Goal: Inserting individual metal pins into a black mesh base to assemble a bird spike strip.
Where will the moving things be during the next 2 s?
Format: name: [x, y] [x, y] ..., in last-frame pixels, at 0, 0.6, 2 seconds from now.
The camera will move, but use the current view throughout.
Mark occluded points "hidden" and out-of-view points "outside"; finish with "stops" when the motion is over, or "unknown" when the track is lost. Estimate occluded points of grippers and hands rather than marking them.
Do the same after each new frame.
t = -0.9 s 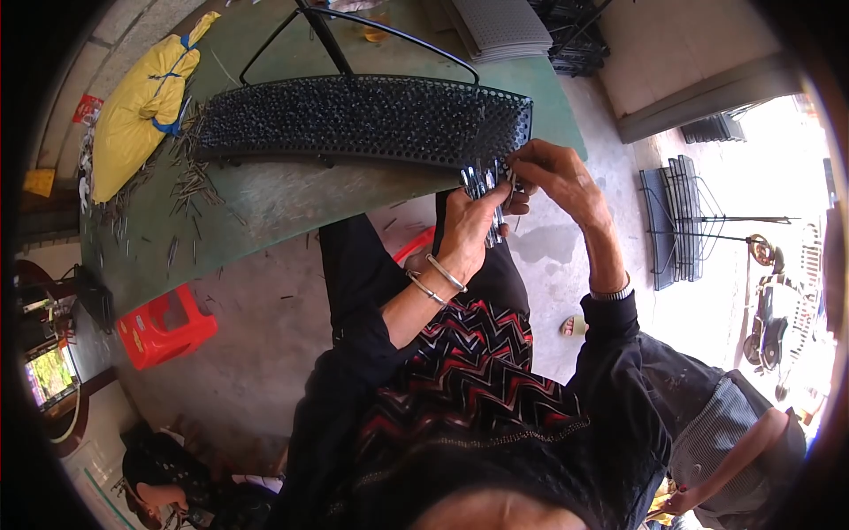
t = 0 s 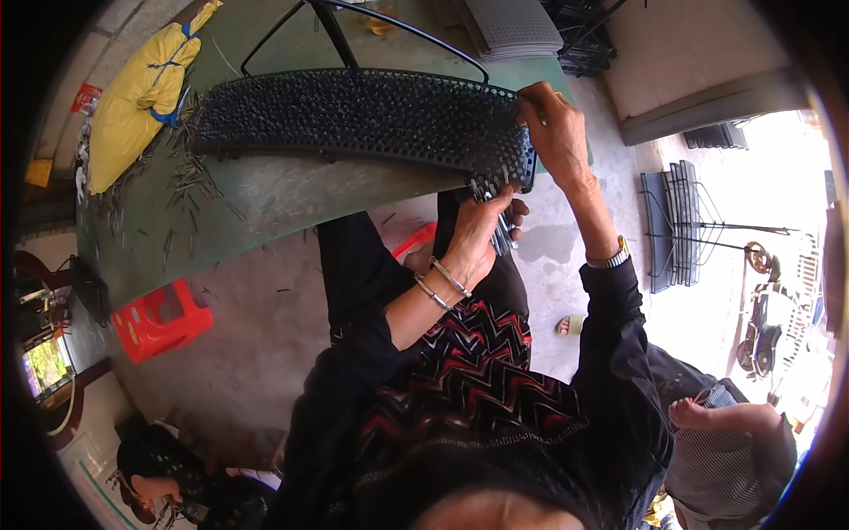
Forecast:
single metal pin: [521, 106] [532, 115] [550, 117]

